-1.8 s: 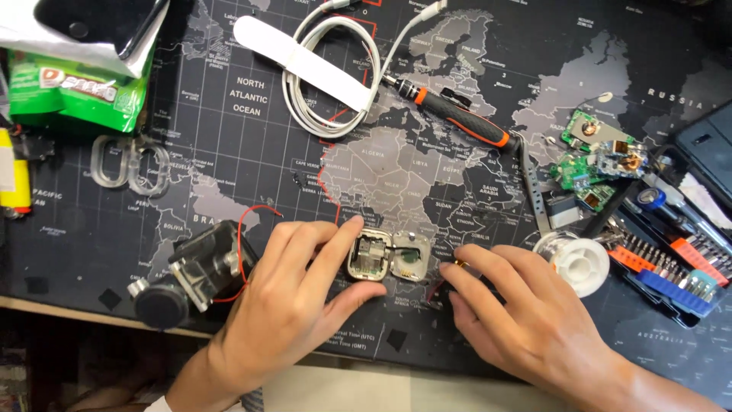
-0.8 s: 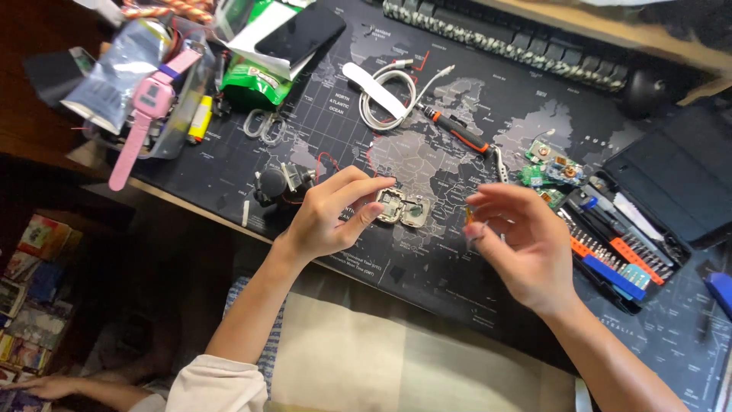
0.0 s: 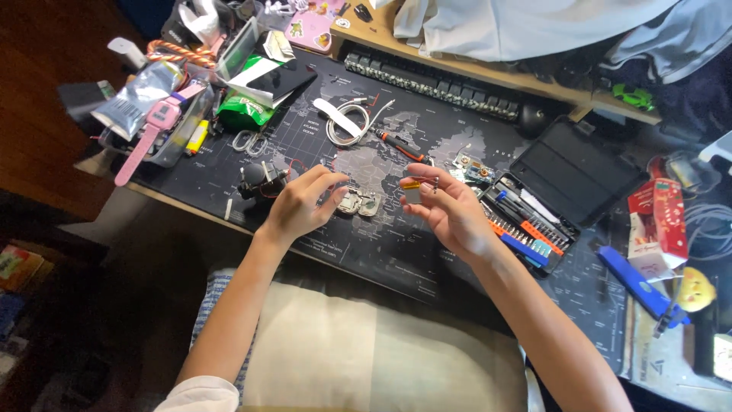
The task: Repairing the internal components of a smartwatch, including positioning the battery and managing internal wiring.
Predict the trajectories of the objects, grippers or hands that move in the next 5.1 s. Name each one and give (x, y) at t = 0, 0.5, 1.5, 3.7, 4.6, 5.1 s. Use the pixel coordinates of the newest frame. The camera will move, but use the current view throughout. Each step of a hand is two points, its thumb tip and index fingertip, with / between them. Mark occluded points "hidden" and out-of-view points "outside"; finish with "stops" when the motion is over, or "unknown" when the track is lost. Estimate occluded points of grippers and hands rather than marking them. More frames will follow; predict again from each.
small silver battery with wires: (411, 191) (407, 195) (401, 190) (401, 237) (396, 229) (396, 199)
left hand: (349, 186)/(350, 179) (346, 184)/(348, 183) (332, 166)/(342, 165) unknown
right hand: (421, 187)/(411, 167) (418, 189)/(408, 169) (413, 189)/(412, 156) (401, 244)/(405, 215) (396, 237)/(396, 211) (397, 202)/(391, 185)

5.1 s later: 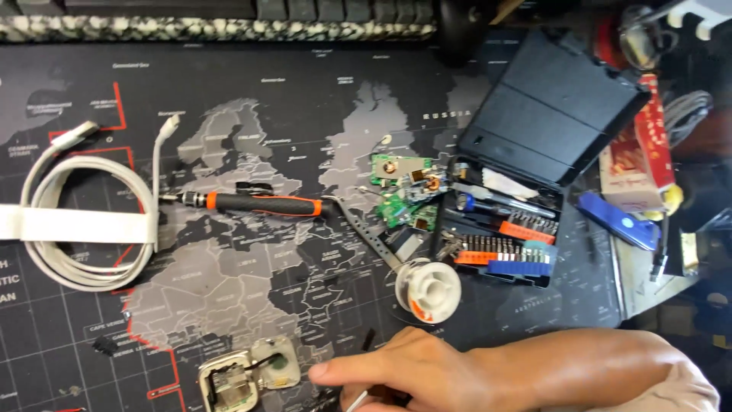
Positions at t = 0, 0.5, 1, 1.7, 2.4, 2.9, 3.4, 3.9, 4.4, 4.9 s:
small silver battery with wires: (357, 402) outside (351, 395) (326, 381) (349, 387) (355, 398) (356, 397) (351, 408) outside outside
green circuit board: (396, 211) (396, 211) (396, 211) (396, 211) (396, 211) (411, 203) (395, 257) (371, 282) (365, 300) (367, 298)
blue circuit board with copper and yellow parts: (426, 181) (426, 181) (426, 181) (426, 181) (471, 149) stops
right hand: (363, 407)/(322, 358) outside/(332, 369) outside/(339, 363) (427, 216)/(438, 158) (437, 200)/(425, 173) (443, 224)/(433, 214) (426, 260)/(428, 296) (406, 302)/(389, 297) (402, 329)/(382, 315) (403, 324)/(383, 311)

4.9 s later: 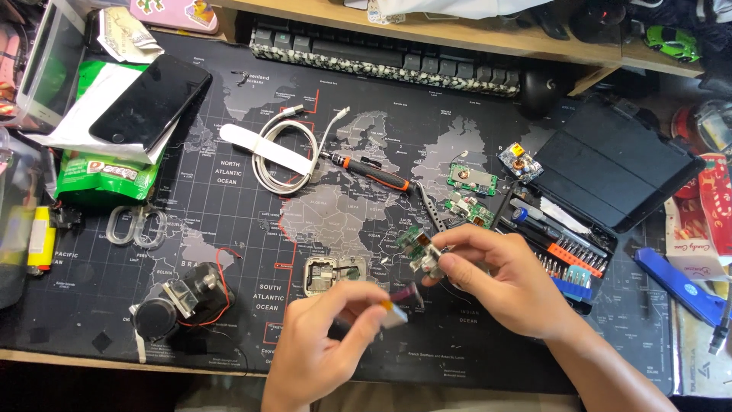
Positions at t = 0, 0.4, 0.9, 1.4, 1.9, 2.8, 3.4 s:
small silver battery with wires: (392, 314) (398, 348) (401, 345) (396, 368) (408, 344) (295, 258) (284, 321)
green circuit board: (421, 250) (494, 170) (458, 181) (468, 195) stops
left hand: (380, 311)/(384, 301) (398, 338)/(401, 339) (402, 337)/(390, 341) (397, 357)/(394, 355) (404, 335)/(407, 328) (280, 249)/(280, 243) (273, 328)/(270, 331)
right hand: (443, 260)/(431, 253) (504, 200)/(502, 182) (476, 202)/(470, 182) (499, 192)/(495, 181) (513, 185)/(507, 177) (510, 217)/(503, 211) (515, 243)/(506, 241)

